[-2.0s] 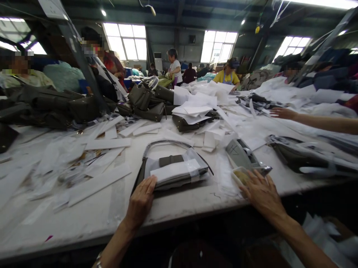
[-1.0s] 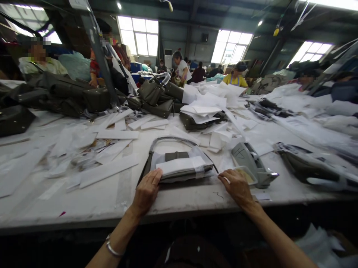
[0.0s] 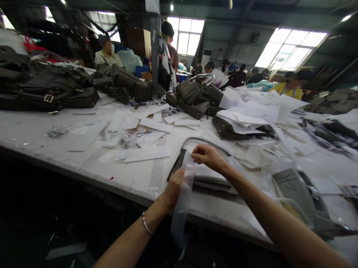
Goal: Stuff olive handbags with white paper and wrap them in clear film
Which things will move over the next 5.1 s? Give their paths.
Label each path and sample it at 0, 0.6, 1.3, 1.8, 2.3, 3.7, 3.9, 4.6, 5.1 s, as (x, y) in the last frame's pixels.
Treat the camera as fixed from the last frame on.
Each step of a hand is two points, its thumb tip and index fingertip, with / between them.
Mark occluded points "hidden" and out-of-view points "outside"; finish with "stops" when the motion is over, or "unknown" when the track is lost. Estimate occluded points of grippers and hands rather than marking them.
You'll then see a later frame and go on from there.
olive handbag with white paper: (206, 174) (206, 174) (212, 160) (208, 159) (207, 153) (209, 169) stops
clear film strip: (183, 197) (194, 185) (188, 165) (179, 164) (182, 163) (196, 170) (194, 167) (193, 164) (191, 165)
left hand: (188, 179)/(192, 172) (187, 179)/(196, 168) (178, 171)/(186, 157) (176, 168)/(179, 157) (174, 166)/(177, 153) (188, 177)/(194, 170) stops
right hand: (190, 157)/(193, 157) (197, 141)/(196, 140) (224, 202)/(225, 208) unknown

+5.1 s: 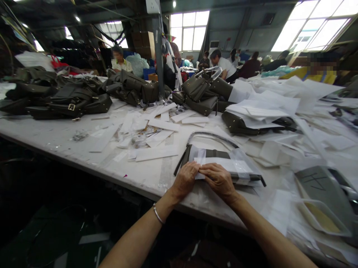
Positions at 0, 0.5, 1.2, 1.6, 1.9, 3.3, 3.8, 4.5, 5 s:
clear film strip: (200, 163) (200, 172) (200, 168) (199, 164) (199, 163) (196, 178) (198, 173) (199, 165) (197, 162)
left hand: (196, 173)/(201, 166) (192, 173)/(200, 167) (196, 172)/(201, 168) (194, 177)/(203, 168) (200, 181)/(203, 171) (201, 174)/(203, 174) (199, 176)/(201, 177) (196, 167)/(198, 170) (207, 174)/(207, 167)
right hand: (204, 173)/(198, 171) (205, 153)/(203, 151) (201, 170)/(200, 170) (203, 174)/(201, 171) (204, 175)/(202, 173) (196, 209)/(193, 210) (202, 191)/(202, 193) (199, 159)/(198, 161) (200, 159)/(198, 161)

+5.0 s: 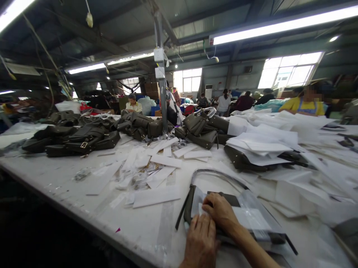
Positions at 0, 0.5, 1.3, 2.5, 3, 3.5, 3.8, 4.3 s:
olive handbag with white paper: (230, 216) (234, 219) (230, 216) (231, 220) (223, 219) (220, 219) (223, 220) (227, 220)
left hand: (217, 229)/(215, 218) (208, 228)/(214, 216) (213, 228)/(215, 217) (212, 233)/(216, 221) (212, 233)/(216, 221) (212, 230)/(215, 220) (211, 232)/(216, 221) (207, 231)/(216, 220)
right hand: (206, 204)/(204, 207) (209, 199)/(207, 200) unknown

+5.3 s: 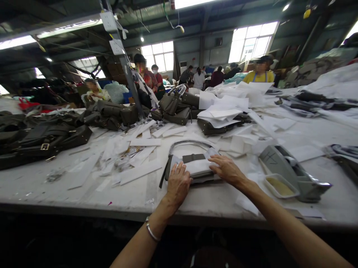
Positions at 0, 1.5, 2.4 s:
olive handbag with white paper: (194, 168) (195, 181) (192, 177)
clear film strip: (178, 167) (182, 183) (182, 180)
left hand: (190, 179)/(189, 174) (169, 174)/(169, 168) (158, 181)/(159, 179)
right hand: (211, 166)/(207, 160) (214, 193)/(205, 177) (208, 191)/(206, 174)

